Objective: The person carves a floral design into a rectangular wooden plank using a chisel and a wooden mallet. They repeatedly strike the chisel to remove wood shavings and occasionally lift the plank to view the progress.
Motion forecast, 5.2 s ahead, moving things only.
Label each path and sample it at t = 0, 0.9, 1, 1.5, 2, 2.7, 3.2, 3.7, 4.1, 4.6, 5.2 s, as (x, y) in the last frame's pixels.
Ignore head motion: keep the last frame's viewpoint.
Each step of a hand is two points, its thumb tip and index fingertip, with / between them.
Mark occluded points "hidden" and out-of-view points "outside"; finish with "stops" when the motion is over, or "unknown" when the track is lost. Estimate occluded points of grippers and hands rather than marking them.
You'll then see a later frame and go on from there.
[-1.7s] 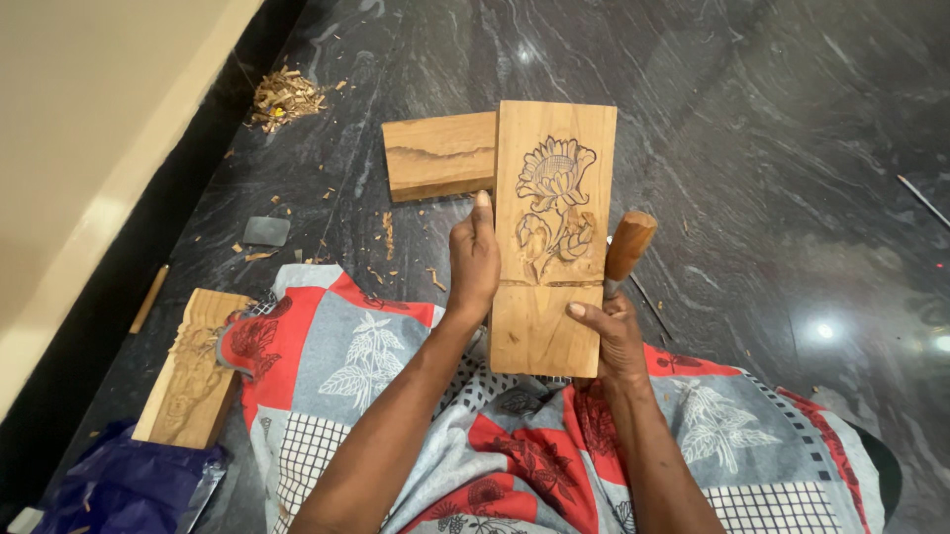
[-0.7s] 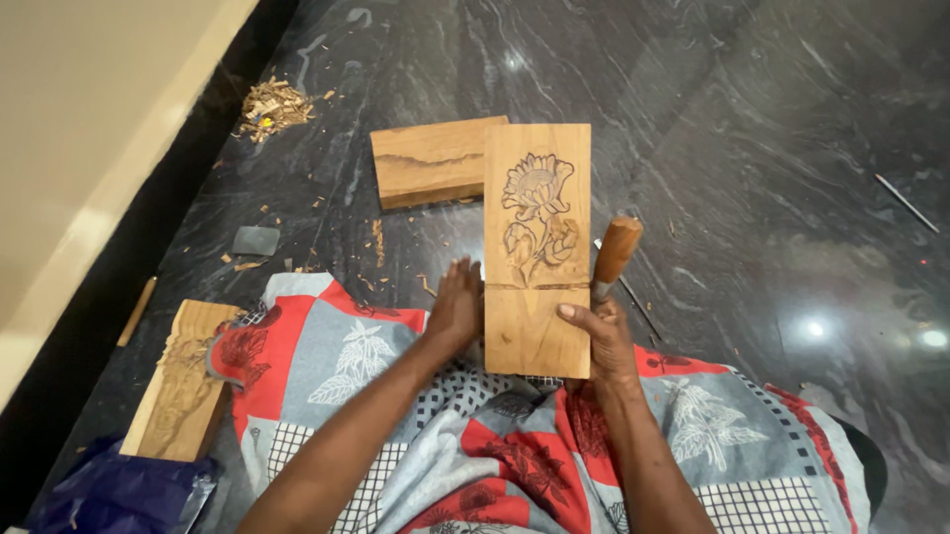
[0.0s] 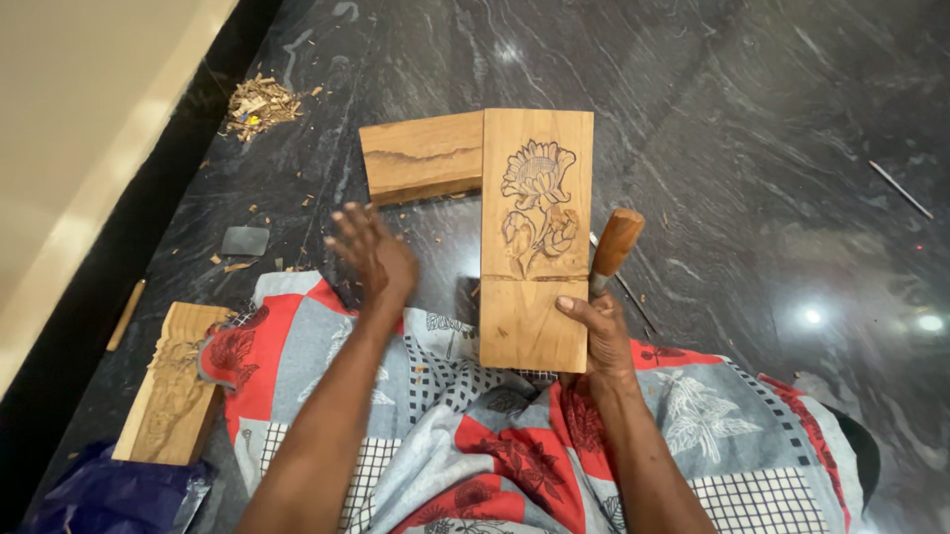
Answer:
wooden plank with carved flower: (536, 240) (453, 217) (451, 224) (448, 258) (444, 279) (437, 287) (431, 274) (431, 274) (451, 264) (402, 251) (453, 269)
large chisel with wooden handle: (603, 268) (535, 258) (542, 258) (559, 269) (572, 271) (566, 278) (555, 266) (528, 216) (565, 278) (562, 279) (605, 271)
wooden block mallet: hidden (548, 308) (548, 308) (548, 308) (548, 308) (548, 308) (548, 308) (548, 308) (548, 308) (548, 308) (579, 313)
small thin carving tool: hidden (515, 253) (515, 253) (515, 253) (515, 253) (515, 253) (515, 253) (515, 253) (515, 253) (515, 253) (571, 247)
left hand: (393, 240)/(369, 208) (462, 226)/(418, 227) (458, 232)/(418, 229) (459, 263)/(417, 249) (471, 300)/(406, 246) (481, 325)/(422, 282) (393, 227)/(378, 230) (491, 245)/(451, 203) (478, 308)/(425, 239) (429, 279)/(386, 229) (476, 322)/(420, 250)
right hand: (561, 304)/(560, 270) (512, 281)/(516, 275) (518, 282)/(524, 278) (535, 288)/(536, 289) (548, 289)/(549, 297) (546, 296)/(547, 299) (542, 287)/(542, 291) (523, 256)/(527, 244) (544, 317)/(583, 308) (548, 312)/(577, 308) (574, 301)/(603, 307)

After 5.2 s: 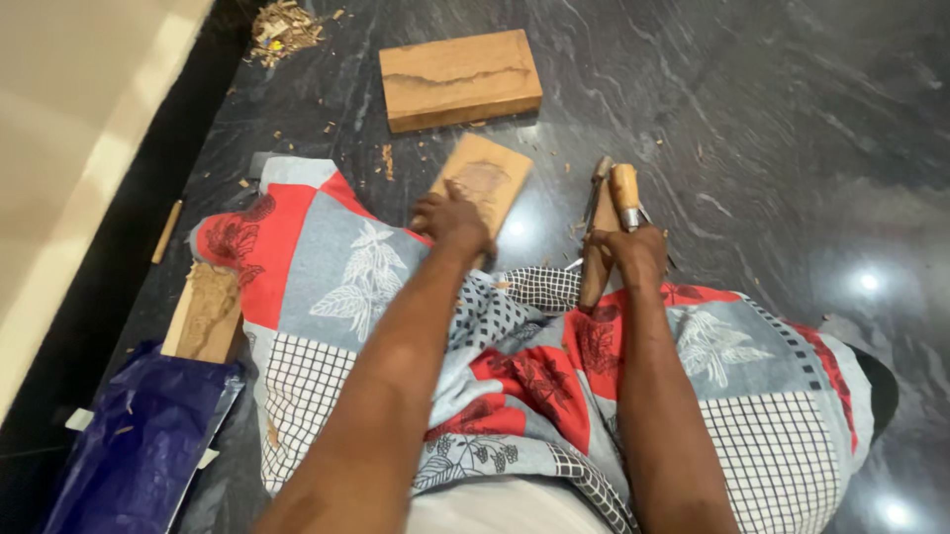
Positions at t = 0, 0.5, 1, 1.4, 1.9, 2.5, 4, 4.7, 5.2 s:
large chisel with wooden handle: (629, 209) (616, 214) (604, 182) (589, 156) (591, 219) (575, 204) (569, 210) (565, 200) (566, 195)
wooden block mallet: (600, 245) (587, 244) (539, 224) (539, 224) (539, 224) (569, 212) (600, 152) (575, 130) (560, 136)
small thin carving tool: (597, 182) (571, 178) stops
left hand: (495, 256)/(443, 181) (505, 260)/(435, 184) (476, 140)/(452, 133) (600, 148)/(581, 106) (623, 225)/(638, 177) (611, 205)/(603, 181) (599, 207)/(603, 188) (600, 200)/(601, 176) (594, 190)/(598, 168)
right hand: (595, 239)/(624, 247) (584, 240)/(620, 240) (594, 202)/(611, 210) (564, 225)/(577, 214) (598, 256)/(609, 233) (611, 252)/(613, 252) (631, 255)/(669, 234) (624, 236)/(662, 214) (629, 238)/(652, 220)

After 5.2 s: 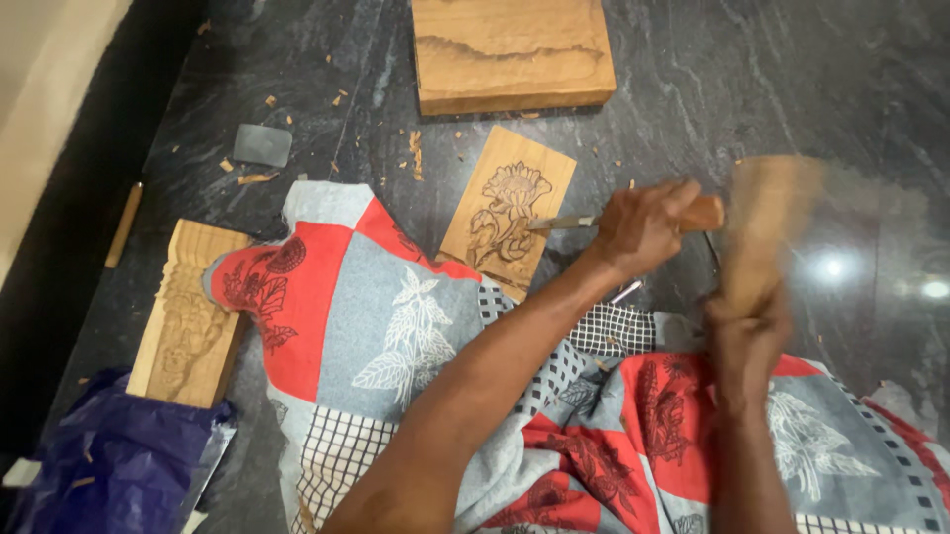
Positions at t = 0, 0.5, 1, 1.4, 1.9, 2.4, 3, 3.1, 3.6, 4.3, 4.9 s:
large chisel with wooden handle: (635, 218) (627, 219) (627, 219) (620, 219) (627, 226) (636, 231) (629, 212) (629, 215) (626, 207) (618, 232) (642, 254)
wooden block mallet: (762, 240) (737, 247) (771, 246) (741, 248) (793, 251) (790, 256) (824, 236) (836, 233) (831, 209) (783, 265) (758, 293)
left hand: (673, 217)/(685, 193) (671, 217)/(681, 198) (669, 213)/(681, 200) (663, 210)/(678, 196) (682, 222)/(697, 219) (703, 236)/(706, 234) (688, 214)/(680, 195) (685, 214)/(679, 195) (673, 205)/(675, 183) (663, 242)/(670, 223) (684, 272)/(696, 262)
right hand: (714, 289)/(746, 271) (700, 288)/(740, 271) (702, 293)/(738, 274) (702, 298)/(735, 278) (720, 290)/(754, 277) (727, 291)/(758, 289) (737, 274)/(799, 260) (731, 275)/(798, 256) (724, 265)/(782, 235) (697, 305)/(726, 298) (701, 321)/(719, 327)

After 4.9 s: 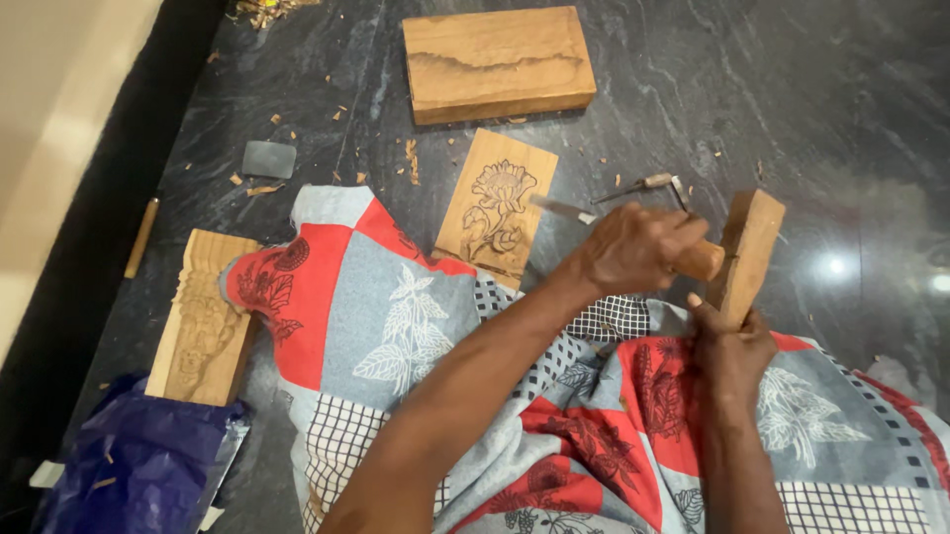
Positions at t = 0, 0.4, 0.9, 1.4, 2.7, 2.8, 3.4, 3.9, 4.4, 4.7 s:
large chisel with wooden handle: (632, 234) (602, 218) (612, 140) (461, 106) (524, 111) (529, 118) (528, 120) (499, 119) stops
wooden block mallet: (744, 263) (734, 265) (719, 264) (621, 270) (619, 267) (619, 263) (571, 43) (848, 117) (885, 139) (873, 141)
left hand: (674, 249)/(683, 238) (656, 224)/(661, 197) (658, 133)/(651, 79) (484, 37)/(475, 44) (563, 58)/(546, 80) (564, 74)/(552, 83) (567, 87)/(556, 80) (514, 63)/(508, 72) stops
right hand: (695, 297)/(713, 303) (693, 300)/(707, 310) (683, 302)/(696, 305) (609, 318)/(652, 303) (608, 320)/(647, 312) (618, 314)/(648, 303) (670, 72)/(674, 52) (752, 185)/(836, 148) (776, 196)/(865, 159) (768, 200)/(856, 162)

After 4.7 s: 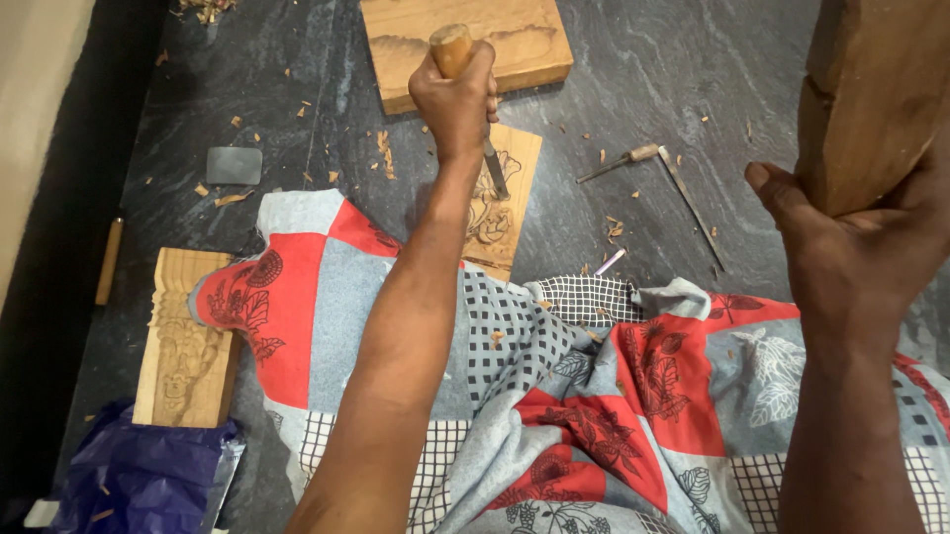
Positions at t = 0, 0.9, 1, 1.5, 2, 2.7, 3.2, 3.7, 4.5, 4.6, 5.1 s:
large chisel with wooden handle: (471, 105) (471, 117) (475, 113) (491, 106) (531, 101) (626, 183) (615, 184) stops
wooden block mallet: (870, 101) (899, 94) (897, 91) (691, 39) (572, 9) (710, 274) (711, 270) (730, 265) (831, 184) (798, 189) (775, 193)
left hand: (485, 44)/(479, 55) (488, 66)/(483, 72) (496, 66)/(490, 70) (515, 54)/(506, 58) (564, 59)/(544, 57) (693, 176)/(687, 140) (697, 180)/(670, 162) (685, 182)/(664, 167) (666, 180)/(668, 162) (664, 183)/(668, 165) (657, 183)/(662, 164)
right hand: (760, 172)/(851, 124) (779, 147)/(870, 87) (782, 150)/(854, 98) (734, 58)/(755, 19) (683, 49)/outside (671, 315)/(681, 313) (673, 313)/(686, 314) (691, 309)/(705, 304) (718, 246)/(755, 241) (717, 252)/(750, 246) (701, 255)/(727, 246)

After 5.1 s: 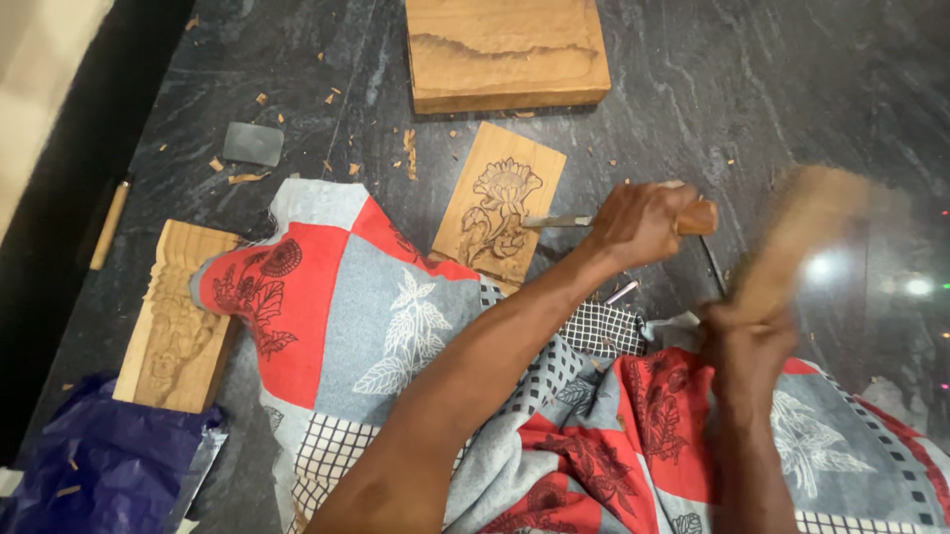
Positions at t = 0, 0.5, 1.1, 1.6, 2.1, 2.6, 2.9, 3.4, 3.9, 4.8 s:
large chisel with wooden handle: (629, 220) (627, 218) (624, 217) (622, 219) (618, 219) (611, 220) (613, 220) (644, 234) (618, 207) (419, 53)
wooden block mallet: (794, 249) (787, 245) (780, 252) (778, 260) (749, 252) (750, 252) (729, 257) (759, 266) (752, 264) (590, 272)
left hand: (676, 222)/(684, 204) (675, 218)/(683, 206) (669, 218)/(686, 211) (666, 228)/(681, 209) (660, 227)/(673, 213) (655, 226)/(667, 209) (667, 230)/(687, 220) (702, 244)/(717, 246) (698, 201)/(688, 184) outside
right hand: (712, 299)/(739, 294) (704, 294)/(733, 286) (694, 301)/(715, 295) (686, 306)/(704, 307) (679, 303)/(696, 305) (677, 303)/(704, 293) (677, 303)/(696, 300) (694, 296)/(705, 303) (693, 295)/(705, 301) (588, 332)/(602, 310)

